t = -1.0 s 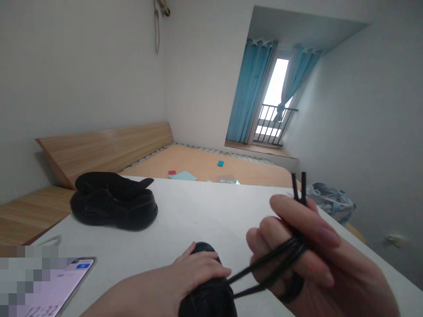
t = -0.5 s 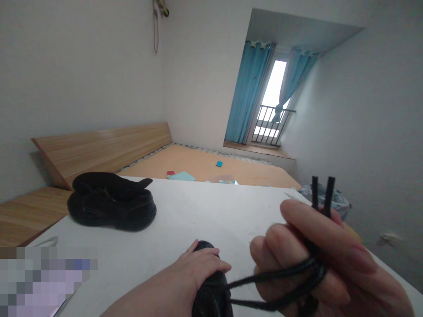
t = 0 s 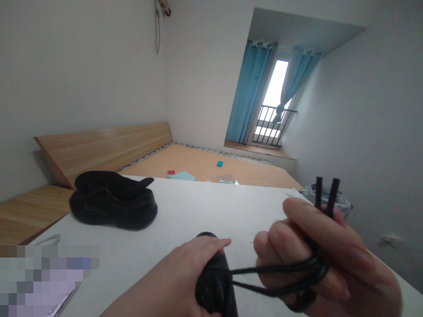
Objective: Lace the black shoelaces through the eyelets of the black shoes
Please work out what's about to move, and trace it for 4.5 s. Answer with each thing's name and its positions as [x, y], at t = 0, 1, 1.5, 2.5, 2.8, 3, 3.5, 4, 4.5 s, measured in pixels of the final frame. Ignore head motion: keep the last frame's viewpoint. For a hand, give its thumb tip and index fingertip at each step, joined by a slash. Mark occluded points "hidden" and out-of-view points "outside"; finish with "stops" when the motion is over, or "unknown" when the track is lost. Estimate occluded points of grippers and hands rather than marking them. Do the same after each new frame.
black shoe: [217, 282] [209, 274] [218, 279] [210, 281] [204, 295] [209, 281] [209, 281] [209, 281] [202, 278]
black shoelace: [288, 275] [214, 263] [214, 278] [202, 258] [183, 252] [202, 243] [214, 265] [210, 265] [180, 277]
left hand: outside/[234, 256] [166, 201]/[169, 203] [219, 289]/[229, 283] [196, 243]/[193, 254] [186, 262]/[195, 270] [188, 257]/[200, 258] [186, 245]/[193, 241] [202, 223]/[198, 239] [179, 281]/[178, 297]
right hand: [341, 206]/[340, 264] [251, 180]/[248, 190] [252, 283]/[253, 304] [206, 238]/[197, 245] [184, 259]/[177, 254] [199, 229]/[202, 240] [225, 191]/[217, 203] [199, 228]/[191, 213] [208, 296]/[209, 291]

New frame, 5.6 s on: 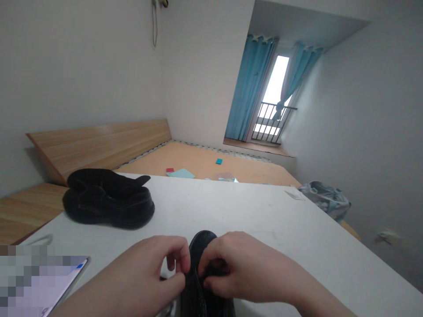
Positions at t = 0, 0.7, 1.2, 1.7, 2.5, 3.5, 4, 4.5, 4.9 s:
black shoe: [200, 282] [198, 281] [207, 283] [207, 283] [207, 283] [213, 279] [216, 277] [202, 287] [202, 287]
black shoelace: [199, 275] [194, 278] [203, 266] [212, 268] [201, 244] [224, 299] [231, 246] [206, 268] [211, 271]
left hand: [175, 273]/[184, 277] [184, 275]/[167, 299] [199, 251]/[191, 270] [196, 224]/[199, 222] [198, 238]/[201, 235] unknown
right hand: [214, 288]/[200, 285] [203, 294]/[196, 294] [206, 260]/[206, 264] [216, 219]/[214, 231] [198, 241]/[207, 285] unknown

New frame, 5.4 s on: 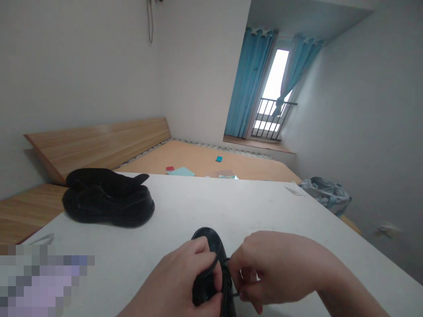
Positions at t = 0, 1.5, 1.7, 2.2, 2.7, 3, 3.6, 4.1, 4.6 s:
black shoe: [213, 276] [200, 275] [201, 270] [198, 272] [198, 272] [198, 272] [203, 279] stops
black shoelace: [227, 265] [192, 268] [197, 269] [196, 283] [198, 285] [200, 289] [206, 233] [203, 266] [198, 244]
left hand: [211, 297]/[219, 294] [182, 244]/[178, 257] [193, 270]/[189, 296] [178, 295]/outside [182, 293]/outside [184, 290]/outside [202, 242]/[204, 246] [186, 221]/[183, 226] [199, 241]/[208, 251]
right hand: [253, 294]/[251, 310] [204, 310]/[208, 301] [205, 316]/[206, 302] outside/[212, 303] [208, 306]/[210, 302] [214, 297]/[207, 304] [203, 232]/[211, 240] [201, 224]/[198, 244] [180, 268]/[202, 291]

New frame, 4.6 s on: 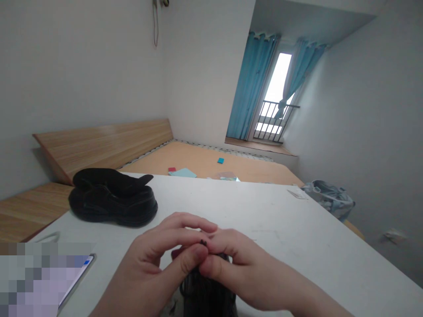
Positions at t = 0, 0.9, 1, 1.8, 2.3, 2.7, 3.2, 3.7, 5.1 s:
black shoe: [208, 291] [217, 281] [217, 282] [216, 287] stops
black shoelace: [204, 245] [260, 312] [250, 291] [226, 241] [217, 257] [216, 259] [206, 257] [224, 267] [218, 283]
left hand: [205, 242]/[215, 252] [223, 311]/[230, 276] unknown

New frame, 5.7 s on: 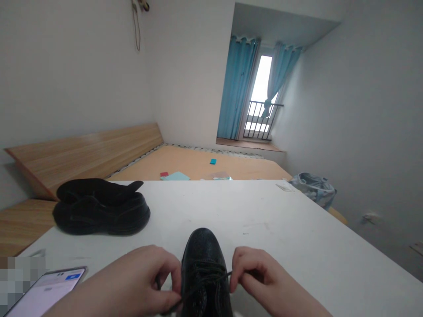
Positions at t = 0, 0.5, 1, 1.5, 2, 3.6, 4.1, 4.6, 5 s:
black shoe: [205, 277] [205, 277] [205, 277] [205, 277] [205, 277] [324, 254] [326, 253] [329, 251] [329, 251]
black shoelace: [207, 277] [209, 270] [214, 263] [204, 273] [203, 266] [319, 224] [321, 222] [324, 219] [324, 219]
left hand: [175, 292]/[176, 300] [217, 252]/[210, 284] [200, 276]/[211, 279] [198, 292]/[200, 294] [196, 245]/[181, 269] [208, 287]/[224, 259] [203, 298]/[230, 285] [193, 273]/[218, 271] [190, 276]/[215, 279]
right hand: [241, 282]/[232, 295] [205, 269]/[212, 287] [203, 284]/[205, 289] [211, 282]/[212, 285] [235, 272]/[228, 287] [350, 269]/[348, 258] unknown

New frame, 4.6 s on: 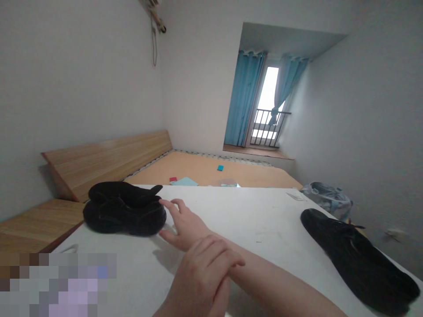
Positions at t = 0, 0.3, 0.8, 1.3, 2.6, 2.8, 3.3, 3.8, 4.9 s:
black shoe: [124, 217] [126, 217] [207, 282] [217, 282] [210, 277] [209, 278] [230, 276] [231, 280] [231, 265]
black insole: [125, 192] [129, 193] [210, 235] [231, 271] [238, 267] [238, 267] [263, 249] [241, 253] [237, 243]
black shoelace: hidden hidden hidden hidden [261, 240] [258, 251] stops
left hand: [220, 270]/[243, 269] [219, 271]/[242, 276] [191, 249]/[207, 242] [208, 253]/[211, 243] [209, 248]/[211, 261] [209, 246]/[211, 257] [219, 274]/[225, 253] [222, 253]/[228, 252] [216, 272]/[224, 273]
right hand: [161, 236]/[162, 203] [149, 217]/[157, 206] [221, 296]/[224, 284] unknown

